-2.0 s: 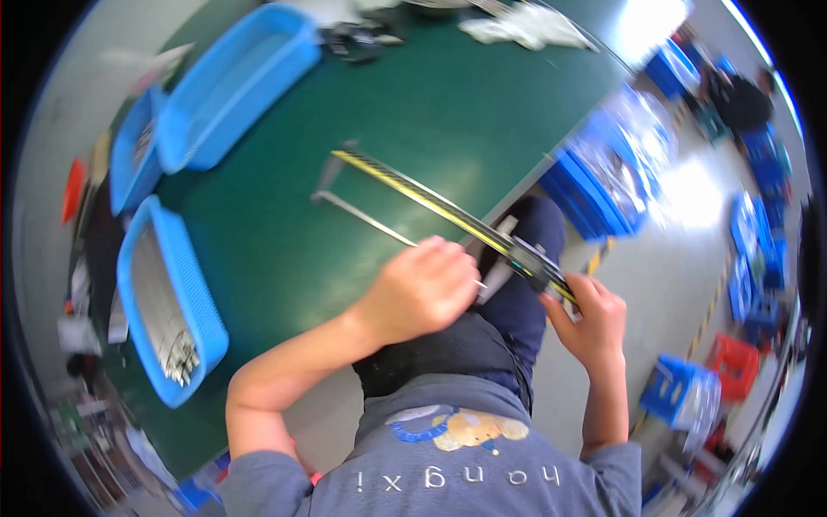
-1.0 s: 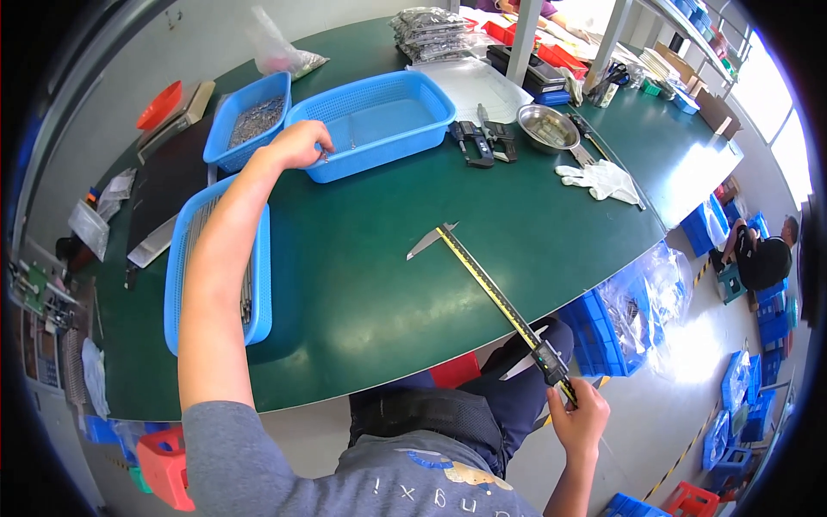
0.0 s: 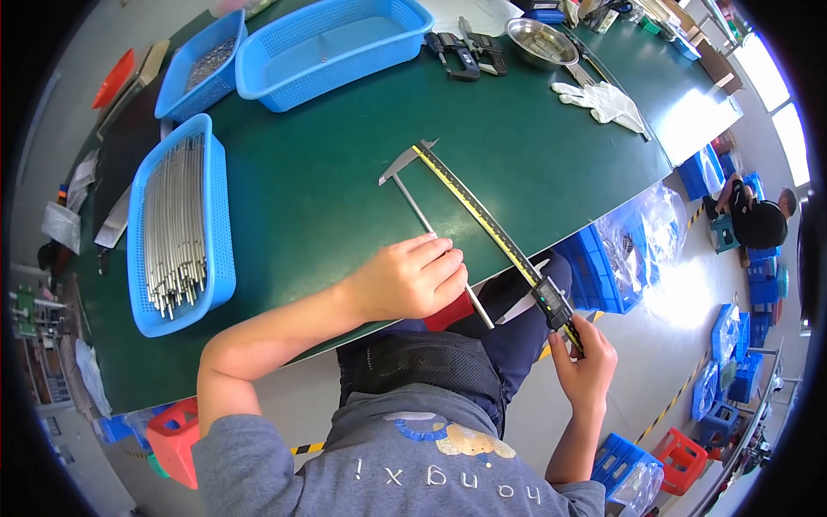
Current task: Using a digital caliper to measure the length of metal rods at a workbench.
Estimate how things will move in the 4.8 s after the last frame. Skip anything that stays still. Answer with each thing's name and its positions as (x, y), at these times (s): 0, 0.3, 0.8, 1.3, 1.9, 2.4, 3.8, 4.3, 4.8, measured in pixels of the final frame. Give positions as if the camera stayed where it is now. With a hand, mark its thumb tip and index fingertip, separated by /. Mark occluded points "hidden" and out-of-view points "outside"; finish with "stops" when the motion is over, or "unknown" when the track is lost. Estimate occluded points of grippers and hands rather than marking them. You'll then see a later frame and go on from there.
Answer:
digital caliper: (496, 233) (497, 229) (493, 242) (490, 244) (488, 250) (496, 238) (493, 233) stops
thin metal rod: (442, 249) (443, 250) (439, 245) (439, 249) (440, 252) (463, 270) hidden (268, 75) (268, 75)
left hand: (449, 279)/(456, 271) (449, 279)/(460, 269) (444, 271)/(455, 261) (445, 269)/(454, 258) (439, 272)/(463, 255) (454, 319)/(475, 304) (238, 125)/(241, 113) (451, 290)/(453, 284) (443, 281)/(453, 276)
right hand: (552, 337)/(572, 318) (553, 340)/(573, 320) (552, 346)/(568, 324) (545, 346)/(563, 335) (534, 349)/(557, 339) (549, 344)/(567, 335) (550, 334)/(570, 325) unknown

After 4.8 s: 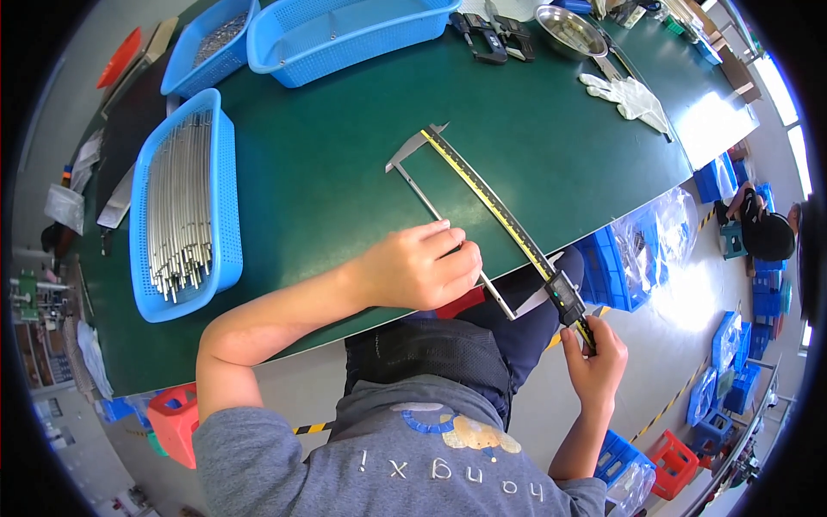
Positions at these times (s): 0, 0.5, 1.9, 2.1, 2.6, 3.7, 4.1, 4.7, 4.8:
digital caliper: (507, 222) (501, 225) (497, 234) (497, 234) (496, 230) (500, 223) (493, 229) stops
left hand: (459, 268)/(470, 263) (448, 253)/(460, 246) (438, 243)/(459, 240) unknown
right hand: (563, 333)/(583, 324) (559, 337)/(577, 322) (538, 339)/(566, 326) (537, 335)/(566, 331) (543, 330)/(567, 322) (557, 336)/(577, 319) (541, 334)/(566, 328) (531, 340)/(562, 322) (532, 340)/(562, 322)

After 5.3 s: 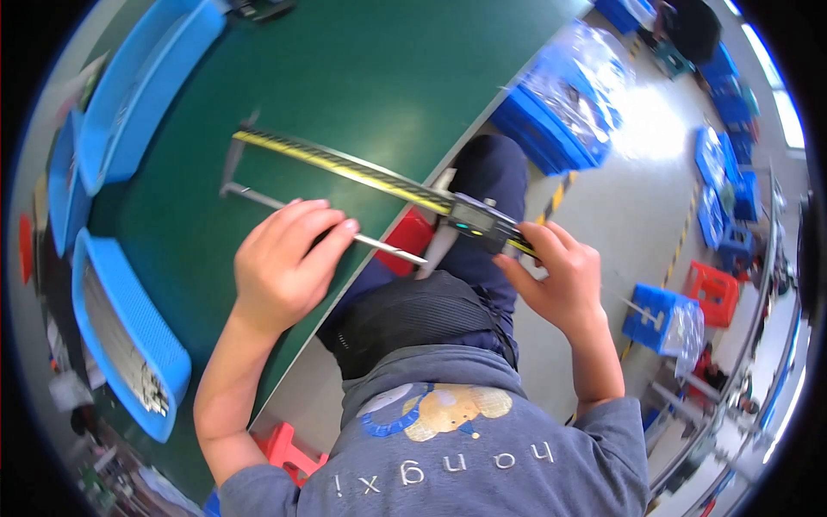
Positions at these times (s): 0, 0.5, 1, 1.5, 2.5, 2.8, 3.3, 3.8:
digital caliper: (380, 180) (397, 163) (397, 168) (385, 185) (380, 193) (401, 181) (395, 174) (387, 187)
left hand: (339, 237)/(351, 222) (362, 236)/(372, 221) (346, 233)/(354, 217) (321, 232)/(339, 213) (321, 238)/(333, 222) (355, 236)/(358, 226) (343, 232)/(348, 220) (325, 240)/(344, 216)
right hand: (500, 263)/(521, 233) (526, 256)/(538, 230) (519, 254)/(537, 232) (501, 264)/(525, 245) (498, 273)/(518, 242) (524, 269)/(539, 243) (521, 259)/(541, 237) (502, 268)/(531, 246)

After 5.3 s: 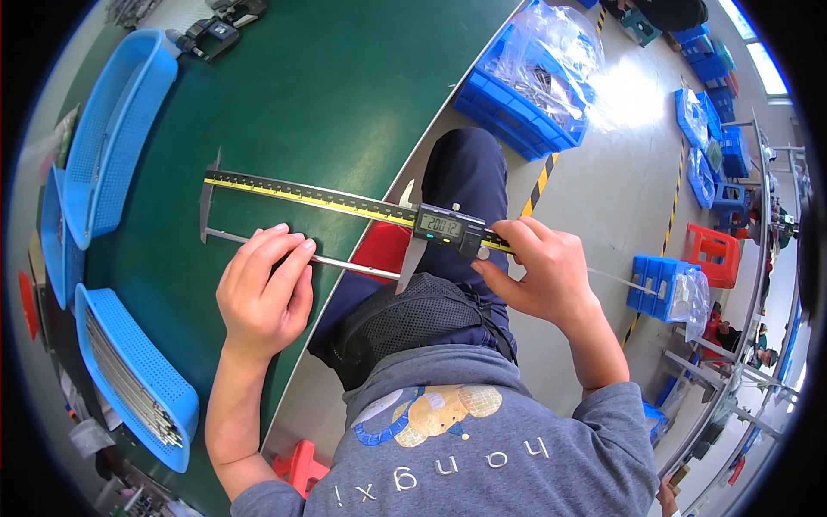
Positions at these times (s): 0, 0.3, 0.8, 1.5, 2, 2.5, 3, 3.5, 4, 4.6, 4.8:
digital caliper: (353, 204) (355, 200) (357, 203) (363, 192) (367, 158) (363, 173) (371, 174) (369, 168) (366, 165) (365, 177) (359, 187)
thin metal rod: (301, 255) (301, 246) (298, 257) (212, 70) (223, 74) stops
thin metal rod: hidden hidden hidden hidden hidden hidden (103, 222) (325, 241) (318, 235) (307, 244) (304, 247)
left hand: (299, 264)/(311, 242) (303, 260)/(312, 238) (366, 288)/(367, 266) (253, 93)/(250, 89) (144, 154)/(141, 151) (109, 323)/(114, 341) (127, 297)/(112, 284) (372, 270)/(368, 260) (364, 268)/(361, 250) (349, 269)/(355, 252) (338, 268)/(346, 248)
right hand: (483, 264)/(496, 235) (483, 260)/(497, 231) (481, 262)/(497, 236) (482, 248)/(498, 223) (503, 227)/(516, 202) (495, 230)/(506, 205) (495, 236)/(509, 210) (501, 238)/(515, 211) (506, 237)/(518, 211) (504, 246)/(513, 219) (499, 250)/(504, 221)

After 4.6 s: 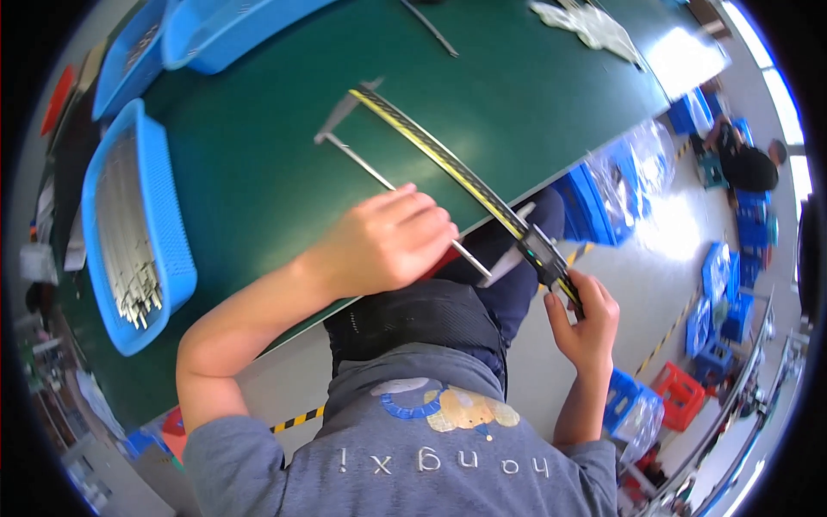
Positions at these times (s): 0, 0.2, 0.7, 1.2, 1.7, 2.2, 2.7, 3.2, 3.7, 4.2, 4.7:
digital caliper: (468, 178) (461, 183) (457, 190) (455, 190) (450, 187) (461, 180) (459, 182) (457, 188) stops
thin metal rod: (408, 203) (415, 203) (422, 208) (422, 208) (418, 207) (413, 202) (415, 202) (422, 205) (420, 207) (423, 204) (470, 210)
left hand: (432, 246)/(449, 234) (422, 239)/(443, 226) (415, 236)/(434, 223) (400, 230)/(436, 216) (405, 230)/(427, 220) (424, 235)/(443, 226) (408, 226)/(430, 221) (409, 226)/(435, 217) (404, 225)/(431, 212) (409, 228)/(433, 214) (450, 267)/(461, 254)
right hand: (549, 295)/(567, 276) (546, 295)/(561, 274) (534, 295)/(556, 283) (524, 300)/(549, 280) (519, 296)/(545, 276) (543, 295)/(561, 281) (541, 296)/(560, 282) (526, 294)/(551, 286) (521, 296)/(548, 288) (519, 295)/(549, 280) (529, 296)/(550, 287)

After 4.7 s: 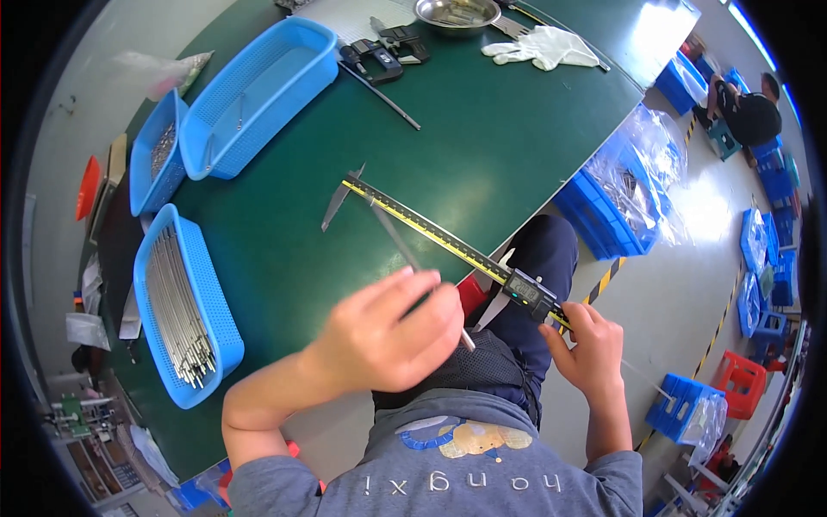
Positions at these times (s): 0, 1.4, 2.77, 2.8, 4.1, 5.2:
digital caliper: (455, 247) (459, 218) (457, 224) (458, 224) (449, 238) (451, 239)
thin metal rod: (423, 275) (382, 93) stops
left hand: (440, 319)/(445, 307) (180, 251)/(176, 263) (435, 295)/(444, 282) (435, 294)/(443, 281) (404, 289)/(421, 276) (410, 288)/(422, 277)
right hand: (540, 328)/(560, 315) (558, 299)/(574, 285) (557, 308)/(573, 294) (557, 308)/(573, 294) (542, 318)/(562, 303) (535, 323)/(556, 302)

